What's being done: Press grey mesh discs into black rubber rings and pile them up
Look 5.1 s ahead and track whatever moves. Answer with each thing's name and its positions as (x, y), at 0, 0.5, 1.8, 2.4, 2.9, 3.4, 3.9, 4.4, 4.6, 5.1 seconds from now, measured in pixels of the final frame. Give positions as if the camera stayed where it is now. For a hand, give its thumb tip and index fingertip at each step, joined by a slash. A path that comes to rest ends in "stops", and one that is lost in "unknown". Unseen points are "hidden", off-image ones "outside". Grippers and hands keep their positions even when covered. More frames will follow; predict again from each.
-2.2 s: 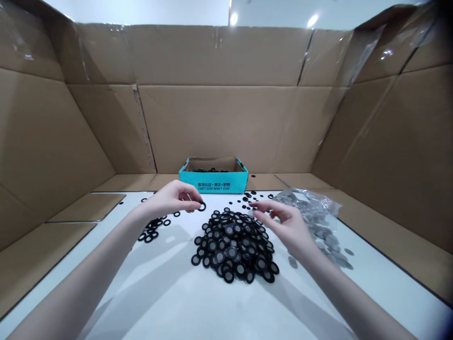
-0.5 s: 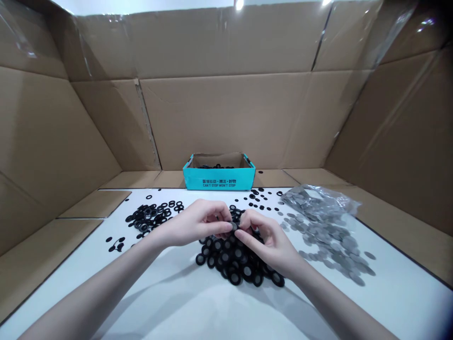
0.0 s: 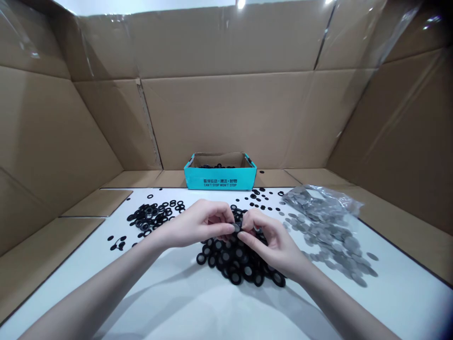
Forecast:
left hand: (236, 230)/(230, 232) (231, 231)/(228, 236) (237, 225)/(236, 230) (233, 230)/(233, 234) (232, 231)/(232, 235) (238, 228)/(236, 232) (235, 229)/(232, 235) (244, 234)/(244, 223) (248, 238)/(245, 224) (243, 232)/(248, 231)
right hand: (241, 230)/(251, 240) (239, 230)/(246, 239) (243, 225)/(250, 235) (240, 227)/(242, 232) (242, 227)/(248, 237) (247, 224)/(250, 233) (244, 224)/(247, 234) (246, 220)/(249, 231) (246, 222)/(249, 234) (246, 228)/(241, 234)

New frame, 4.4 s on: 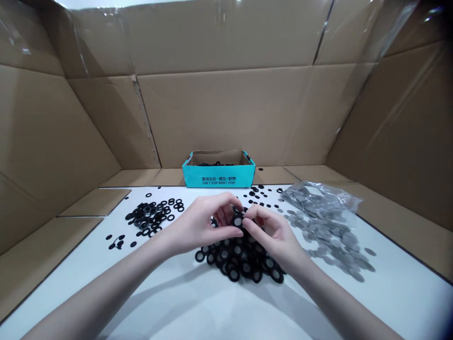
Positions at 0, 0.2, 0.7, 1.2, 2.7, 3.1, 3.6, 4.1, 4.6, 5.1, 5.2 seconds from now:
black rubber ring: (238, 221) (239, 223) (240, 227) (239, 230) (244, 225) hidden hidden hidden hidden hidden hidden
grey mesh disc: (238, 221) (239, 223) (240, 227) (239, 230) (244, 225) hidden hidden hidden hidden hidden hidden
black rubber ring: hidden hidden hidden hidden hidden hidden hidden (168, 199) (178, 199) (190, 196) (191, 197)
left hand: (242, 231)/(241, 221) (245, 235)/(242, 221) (241, 230)/(246, 228) (237, 229)/(246, 232) (156, 204)/(155, 199) (152, 208)/(149, 206) (157, 202)/(154, 199) (166, 200)/(164, 198) (179, 201)/(175, 199) (194, 200)/(189, 203) (194, 201)/(189, 203)
right hand: (244, 218)/(247, 228) (243, 219)/(246, 231) (243, 225)/(238, 231) (237, 230)/(236, 236) (245, 222)/(245, 222) (277, 192)/(272, 179) (313, 221)/(309, 212) (294, 217)/(287, 215) (295, 212)/(295, 216) (290, 208)/(299, 216) (295, 212)/(307, 219)

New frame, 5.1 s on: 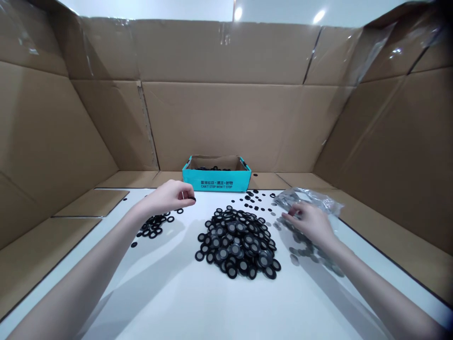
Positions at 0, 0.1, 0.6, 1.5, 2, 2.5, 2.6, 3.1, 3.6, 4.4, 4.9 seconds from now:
black rubber ring: (193, 198) (193, 199) (205, 202) (232, 215) (234, 217) (234, 217) (235, 218) (231, 221) (235, 217) (231, 222) (233, 221)
grey mesh disc: (285, 215) (288, 218) (271, 203) (232, 215) (234, 217) (234, 217) (235, 218) (231, 221) (235, 217) (231, 222) (233, 221)
left hand: (196, 202)/(192, 204) (196, 203)/(192, 205) (208, 207)/(204, 208) (235, 220)/(231, 220) (234, 214)/(230, 220) (233, 216)/(229, 222) (233, 216)/(228, 222) (227, 222)/(225, 227) (230, 217)/(229, 221) (227, 223)/(227, 227) (229, 222)/(225, 228)
right hand: (282, 212)/(291, 219) (287, 215)/(297, 222) (271, 204)/(272, 210) (235, 214)/(237, 224) (238, 218)/(241, 225) (239, 220)/(244, 227) (240, 220)/(245, 228) (235, 222)/(236, 227) (241, 216)/(244, 225) (236, 220)/(240, 229) (238, 220)/(243, 229)

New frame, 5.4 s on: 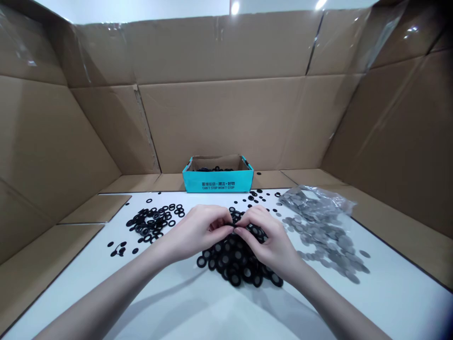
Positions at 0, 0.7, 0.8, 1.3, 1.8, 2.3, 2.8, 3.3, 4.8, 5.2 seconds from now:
black rubber ring: (234, 227) (235, 224) (235, 224) (233, 226) (236, 230) (235, 232) (233, 234) (230, 235) hidden hidden
grey mesh disc: (234, 227) (235, 224) (235, 224) (233, 226) (236, 230) (235, 232) (233, 234) (230, 235) hidden hidden
left hand: (230, 228)/(228, 234) (229, 227)/(229, 233) (230, 228)/(230, 234) (236, 237)/(236, 225) (237, 239)/(238, 232) (239, 241)/(244, 236) (229, 234)/(241, 237) (223, 234)/(237, 237) (162, 218)/(158, 218) (164, 219)/(155, 214)
right hand: (238, 225)/(241, 234) (241, 225)/(244, 234) (241, 225)/(245, 234) (237, 223)/(243, 235) (239, 229)/(236, 238) (236, 232)/(230, 238) (233, 234)/(234, 242) (230, 234)/(235, 242) (316, 239)/(311, 238) (319, 234)/(315, 229)

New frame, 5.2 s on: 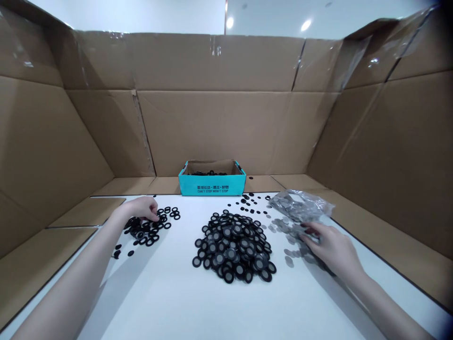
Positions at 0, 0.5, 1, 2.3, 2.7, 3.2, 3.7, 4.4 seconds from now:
black rubber ring: (158, 219) (194, 204) (221, 221) (232, 222) (232, 225) (233, 223) (231, 226) (230, 229)
grey mesh disc: (300, 230) (256, 218) (224, 223) (232, 222) (232, 225) (233, 223) (231, 226) (230, 229)
left hand: (160, 221)/(151, 216) (194, 207)/(191, 208) (221, 219)/(222, 223) (234, 222)/(231, 224) (230, 226)/(227, 230) (231, 225)/(230, 229) (228, 227)/(228, 230) (227, 230)/(227, 235)
right hand: (304, 233)/(301, 228) (261, 221)/(259, 207) (232, 222)/(226, 216) (236, 224)/(235, 226) (239, 225)/(242, 233) (238, 224)/(242, 231) (236, 226)/(238, 232) (235, 227)/(237, 234)

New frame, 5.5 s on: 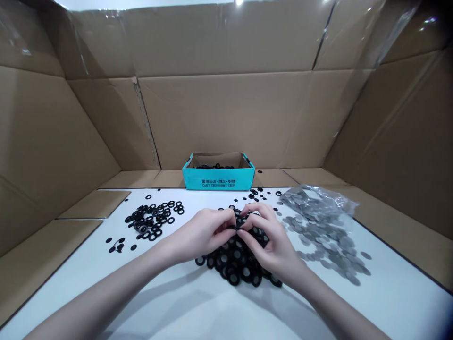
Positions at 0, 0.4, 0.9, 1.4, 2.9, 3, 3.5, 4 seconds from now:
left hand: (232, 230)/(230, 237) (234, 225)/(234, 230) (233, 229)/(233, 234) (240, 228)/(236, 231) (235, 227)/(235, 233) (236, 228)/(235, 234) (245, 235)/(250, 227) (246, 241)/(253, 226)
right hand: (242, 229)/(246, 237) (239, 229)/(243, 234) (243, 228)/(246, 235) (247, 222)/(245, 227) (246, 226)/(245, 233) (246, 227)/(246, 234) (247, 227)/(251, 240) (244, 229)/(233, 229)

